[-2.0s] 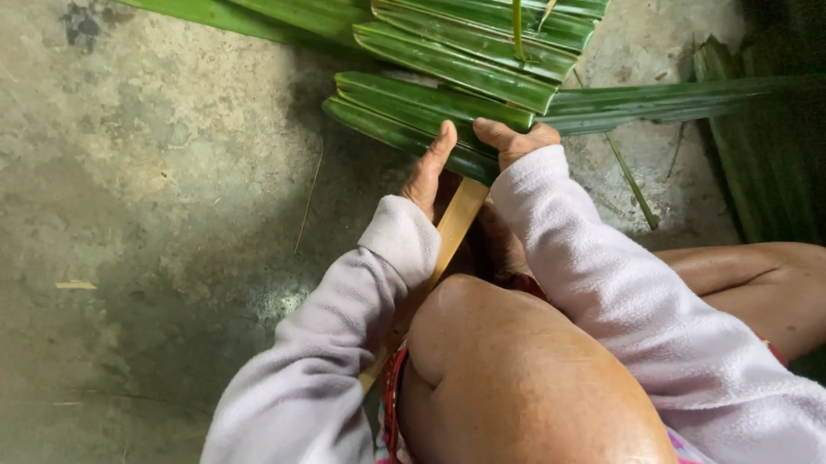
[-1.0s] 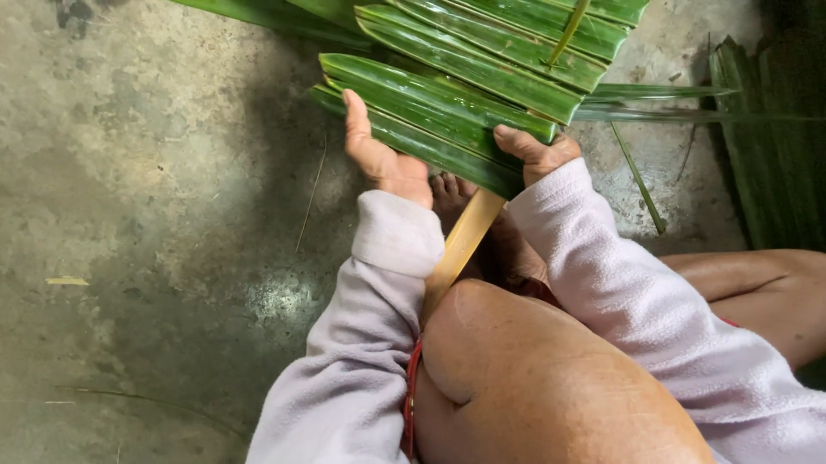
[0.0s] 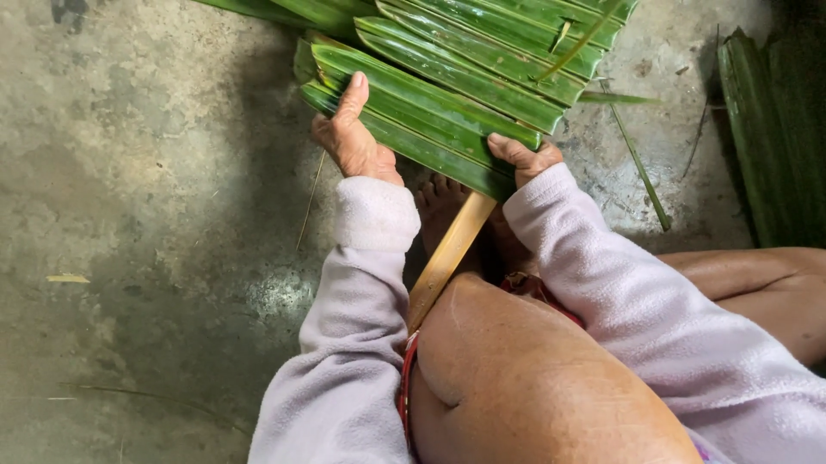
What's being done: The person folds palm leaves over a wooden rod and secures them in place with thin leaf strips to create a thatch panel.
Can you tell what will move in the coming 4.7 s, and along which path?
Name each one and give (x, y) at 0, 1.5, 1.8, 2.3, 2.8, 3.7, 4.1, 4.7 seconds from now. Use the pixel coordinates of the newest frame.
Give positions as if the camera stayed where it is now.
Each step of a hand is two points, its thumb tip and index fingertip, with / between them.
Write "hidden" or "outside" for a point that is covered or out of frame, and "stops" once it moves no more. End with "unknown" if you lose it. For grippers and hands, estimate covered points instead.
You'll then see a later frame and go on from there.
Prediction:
palm leaf thatch panel: (497, 45) (475, 50) (475, 50) (475, 50) (469, 47) (465, 52) (466, 45) (460, 47)
flat wooden rod: (452, 251) (448, 225) (448, 225) (448, 225) (450, 216) stops
pair of green palm leaves: (419, 119) (416, 132) (418, 133) (423, 122) (421, 111) (436, 96) (436, 99) (435, 103)
left hand: (364, 78)/(323, 111) (370, 106)/(335, 121) (367, 113)/(346, 128) (374, 103)/(355, 120) (382, 73)/(337, 118) (388, 49)/(340, 83) (388, 48)/(344, 81) (389, 58)/(349, 99)
right hand: (499, 135)/(541, 144) (474, 139)/(491, 138) (477, 130)/(493, 135) (499, 97)/(502, 108) (501, 99)/(519, 93) (504, 84)/(520, 87) (499, 89)/(542, 101) (496, 90)/(548, 99)

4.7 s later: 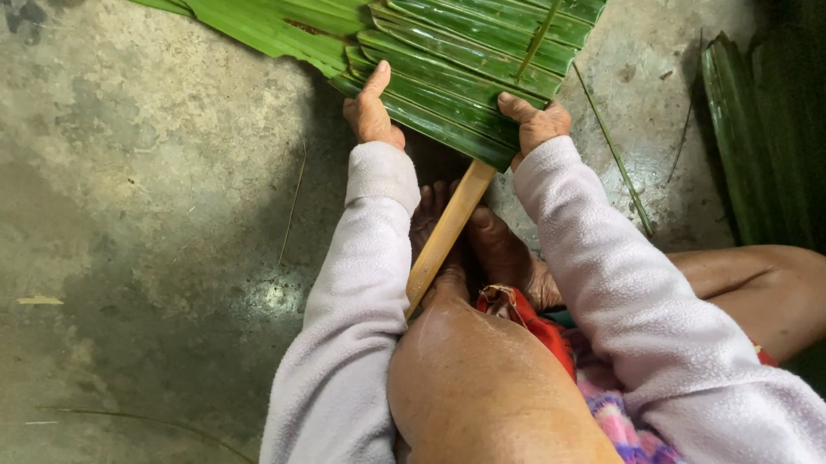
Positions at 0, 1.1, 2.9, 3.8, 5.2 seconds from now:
palm leaf thatch panel: (465, 54) (491, 51) (442, 86) (429, 94) (460, 68)
flat wooden rod: (450, 229) (490, 208) (474, 195) (470, 192) (477, 193)
pair of green palm leaves: (436, 110) (436, 116) (403, 110) stops
thin leaf strip: (539, 36) (539, 36) (550, 61) (498, 144) (455, 110)
left hand: (389, 65)/(346, 105) (499, 113)/(476, 116) (469, 114)/(460, 113) (464, 109)/(459, 108) (472, 112)/(463, 105)
right hand: (500, 96)/(552, 102) (496, 122)/(530, 118) (564, 16)/(574, 7) (498, 107)/(499, 106) (487, 112)/(492, 110)

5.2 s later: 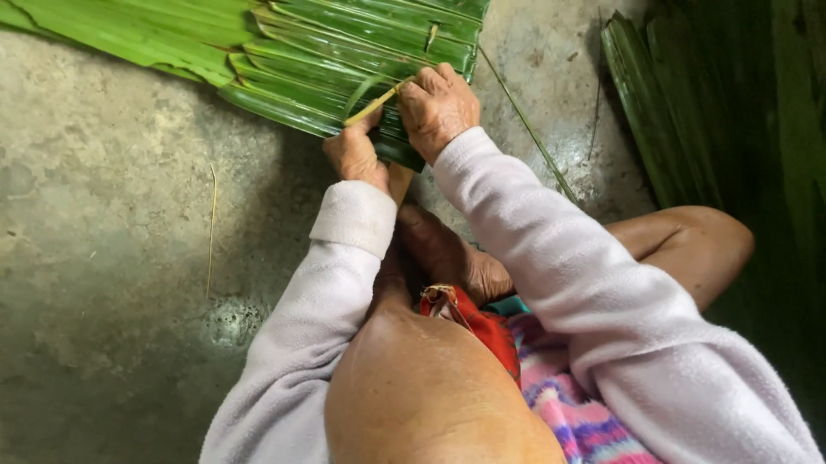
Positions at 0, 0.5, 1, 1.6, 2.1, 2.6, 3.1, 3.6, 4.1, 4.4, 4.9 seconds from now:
palm leaf thatch panel: (355, 58) (351, 54) (352, 48) (353, 43) (354, 52) (352, 48) (364, 50) (371, 50) (376, 42) (369, 49) (364, 59)
flat wooden rod: (400, 183) (403, 181) (403, 196) stops
pair of green palm leaves: (310, 110) (316, 103) (320, 105) (317, 104) (319, 108) (317, 100) (324, 105) (328, 100) (332, 99) (328, 100) (322, 99)
thin leaf strip: (372, 101) (367, 87) (341, 96) (392, 82) (399, 75) (382, 69) (385, 66) (391, 58) stops
left hand: (385, 101)/(375, 94) (385, 94)/(362, 84) (390, 81)/(362, 81) (386, 90)/(365, 86) (380, 90)/(364, 84) (386, 77)/(370, 75) (384, 85)/(372, 75) (387, 80)/(376, 68) (398, 75)/(386, 74) (390, 76)/(379, 69) (382, 81)/(362, 72)
right hand: (405, 99)/(410, 97) (462, 92)/(466, 76) (411, 116)/(411, 107) (448, 186)/(442, 168) (449, 156)/(448, 153) (429, 128)/(423, 126) (411, 135)/(418, 128) (406, 142)/(416, 130) (411, 143)/(422, 131) (410, 138)/(421, 126) (415, 134)/(413, 127)

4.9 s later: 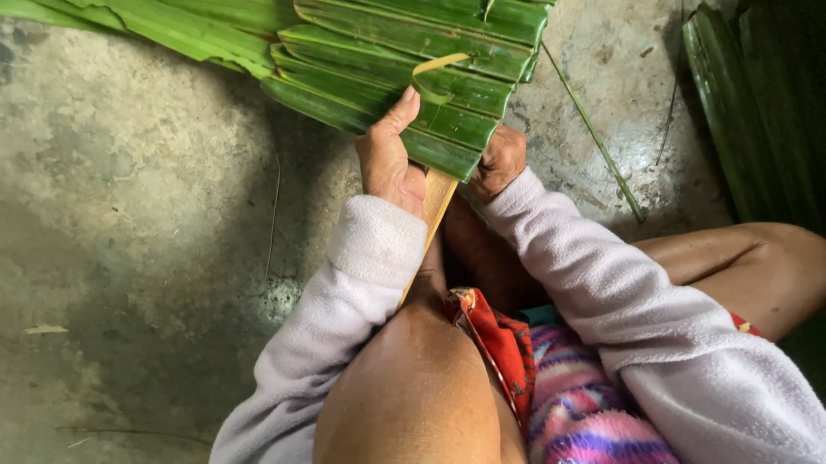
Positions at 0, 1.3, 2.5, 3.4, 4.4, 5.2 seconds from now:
palm leaf thatch panel: (400, 71) (402, 78) (410, 11) outside (390, 5) (387, 33)
flat wooden rod: (436, 204) (437, 207) (449, 181) (444, 176) hidden (449, 159)
thin leaf strip: (429, 68) (431, 77) (454, 88) (445, 82) (443, 32) (442, 114)
left hand: (416, 93)/(399, 83) (415, 91)/(403, 84) (438, 90)/(413, 111) (423, 93)/(411, 96) (427, 95)/(413, 100) (433, 88)/(409, 95)
right hand: (449, 144)/(448, 136) (441, 148)/(445, 135) (452, 123)/(462, 129) (432, 110)/(436, 140) (421, 95)/(423, 145) (407, 173)/(416, 221)

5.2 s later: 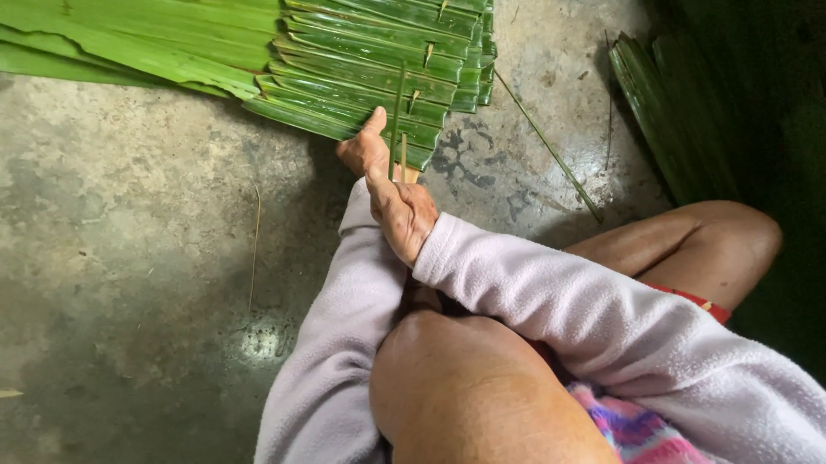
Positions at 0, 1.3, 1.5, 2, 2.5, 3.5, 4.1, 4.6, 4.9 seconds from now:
palm leaf thatch panel: (342, 64) (345, 26) (349, 24) (351, 18) (340, 24) (317, 104) stops
flat wooden rod: (408, 175) (405, 186) (407, 176) (411, 166) (399, 172) (340, 241) stops
pair of green palm leaves: (329, 122) (330, 127) (327, 119) (320, 115) (310, 117) (305, 130) (305, 130) hidden hidden
thin leaf strip: (396, 129) (352, 125) (337, 117) (348, 108) stops
pair of green palm leaves: hidden hidden hidden hidden (639, 107) (480, 171) (394, 199) (399, 184) (400, 182)
left hand: (387, 112)/(366, 120) (359, 111)/(339, 127) (350, 115)/(328, 132) (368, 93)/(349, 111) (360, 96)/(332, 123) (398, 243)/(396, 224) (339, 197)/(323, 173) (345, 181)/(298, 150) (353, 184)/(306, 152)
right hand: (369, 180)/(381, 224) (345, 189)/(357, 234) (336, 173)/(374, 141) (409, 246)/(408, 180) (627, 166)/(646, 133) (537, 175)/(510, 153) (411, 232)/(392, 173) (432, 210)/(423, 162) (437, 208)/(444, 160)

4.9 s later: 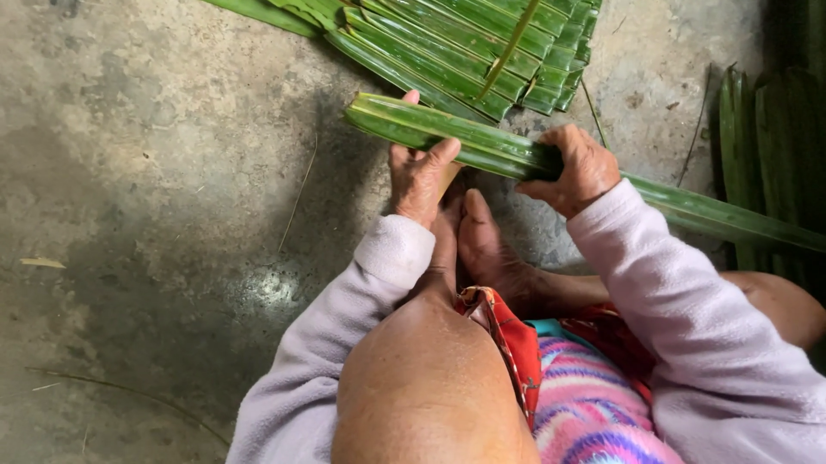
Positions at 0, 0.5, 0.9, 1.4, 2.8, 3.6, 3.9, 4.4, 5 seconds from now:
pair of green palm leaves: (497, 151) (491, 147) (494, 145) (492, 147) (453, 146) (441, 130) (438, 130) (434, 119) (429, 116)
left hand: (458, 137)/(416, 96) (451, 156)/(421, 134) (460, 145)/(441, 121) (460, 139)/(436, 122) (390, 125)/(358, 129) (391, 97)/(354, 106) (434, 102)/(422, 124) (453, 126)/(436, 131) (460, 129)/(435, 126)
right hand: (520, 188)/(544, 141) (523, 172)/(535, 151) (545, 150)/(540, 120) (533, 165)/(536, 130) (532, 187)/(539, 166) (507, 182)/(513, 146) (515, 182)/(514, 144) (509, 176)/(510, 142) (504, 182)/(508, 145)

